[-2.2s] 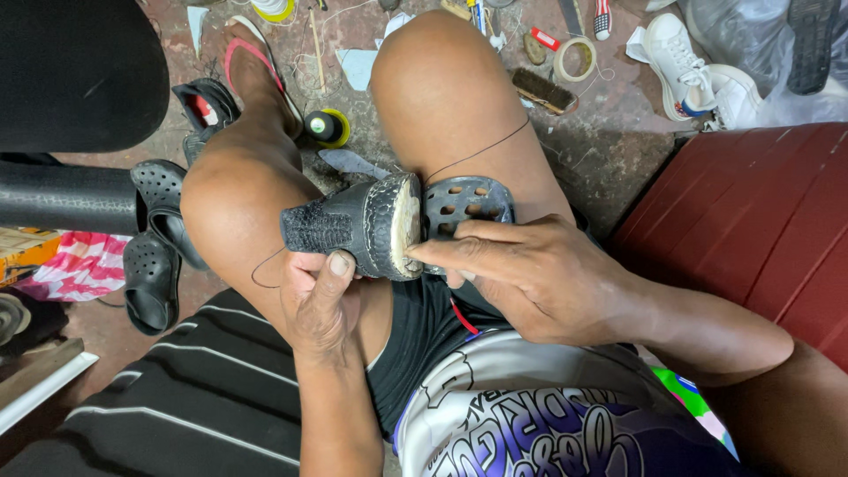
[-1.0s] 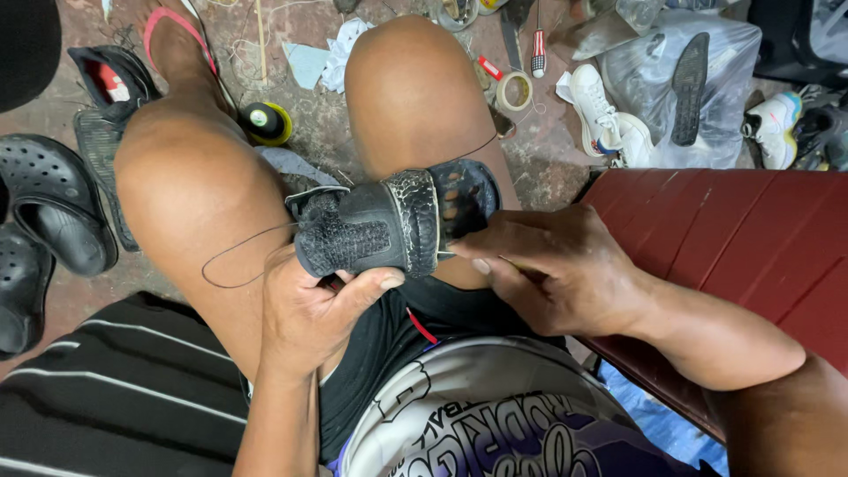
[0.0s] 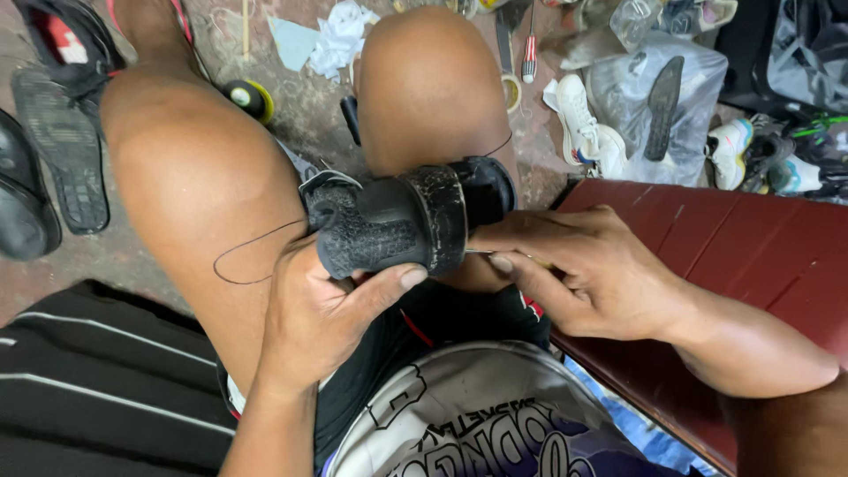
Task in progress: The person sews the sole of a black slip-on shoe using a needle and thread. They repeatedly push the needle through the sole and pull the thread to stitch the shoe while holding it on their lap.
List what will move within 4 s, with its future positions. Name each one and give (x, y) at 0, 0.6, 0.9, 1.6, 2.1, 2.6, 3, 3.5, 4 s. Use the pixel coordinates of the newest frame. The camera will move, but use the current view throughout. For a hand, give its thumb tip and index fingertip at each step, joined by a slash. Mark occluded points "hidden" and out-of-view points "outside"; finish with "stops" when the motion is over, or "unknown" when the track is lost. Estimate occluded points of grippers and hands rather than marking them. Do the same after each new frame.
black knit shoe with loose sole: (398, 223) (397, 225) (396, 227) (392, 225) (391, 220) (451, 226) (458, 270) (452, 257) (453, 263)
black sewing thread: (219, 262) (219, 262) (219, 262) (219, 262) (210, 269) (367, 319) (249, 329) hidden hidden
left hand: (418, 273)/(413, 247) (426, 269)/(417, 244) (419, 270)/(412, 247) (408, 271)/(401, 248) (408, 260)/(399, 247) (385, 316)/(382, 308) (276, 334)/(281, 285) (293, 288)/(302, 240) (303, 303)/(301, 253)
right hand: (508, 261)/(476, 239) (513, 275)/(479, 239) (488, 260)/(470, 243) (469, 247)/(477, 237) (474, 245)/(475, 233) (563, 172)/(565, 158) (584, 174)/(571, 166) (567, 175)/(555, 166) (551, 180)/(534, 179)

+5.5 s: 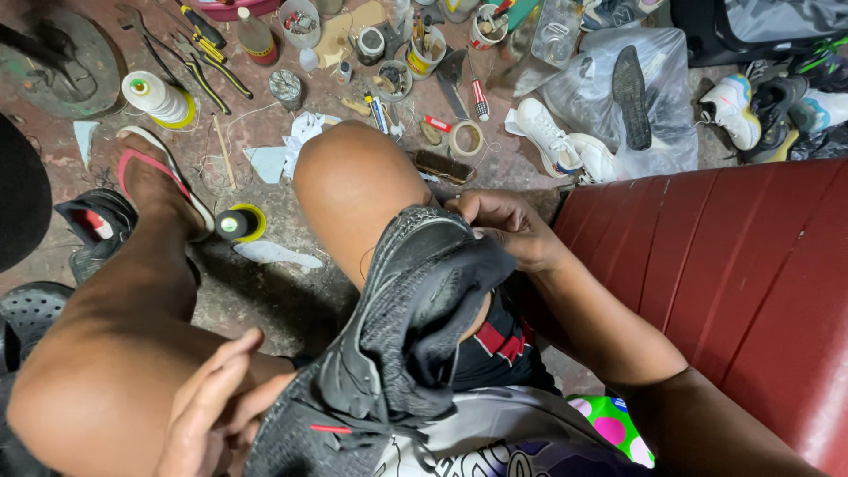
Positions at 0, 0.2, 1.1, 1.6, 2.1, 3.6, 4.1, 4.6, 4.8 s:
black knit shoe with loose sole: (391, 344) (376, 338) (365, 296) (351, 306) (353, 313) (342, 310) (340, 306) (342, 299) (344, 295)
wooden-handled stitching awl: hidden hidden (470, 259) (465, 285) (467, 296) hidden hidden hidden hidden
left hand: (232, 381)/(246, 347) (213, 353)/(236, 338) (346, 363)/(343, 341) (278, 386)/(296, 373) (341, 350)/(348, 366) (337, 350)/(339, 359) (336, 341)/(336, 347) (338, 341)/(329, 360) (335, 339)/(320, 361)
right hand: (479, 235)/(468, 233) (478, 232)/(464, 222) (450, 277)/(449, 268) (437, 303)/(429, 295) (439, 313)/(433, 305) (411, 327)/(442, 300) (407, 332)/(433, 301) (406, 317)/(448, 289) (409, 314)/(456, 281)

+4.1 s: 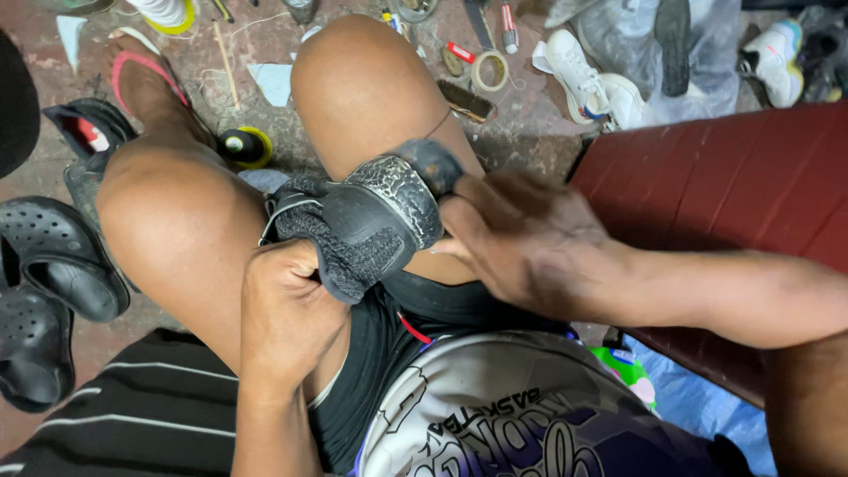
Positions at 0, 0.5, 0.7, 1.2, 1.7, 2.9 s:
black knit shoe with loose sole: (364, 225) (366, 218) (368, 215) (372, 215) (369, 213) (411, 191)
wooden-handled stitching awl: hidden hidden hidden (451, 224) (535, 153) (494, 203)
left hand: (359, 262)/(358, 269) (360, 264)/(350, 282) (356, 262)/(341, 283) (339, 291)/(333, 251) (369, 283)/(328, 229) (476, 230)/(467, 212)
right hand: (439, 254)/(471, 221) (434, 243)/(482, 216) (437, 240)/(491, 209) (466, 232)/(506, 204) (538, 171)/(597, 149) (515, 209)/(570, 176)

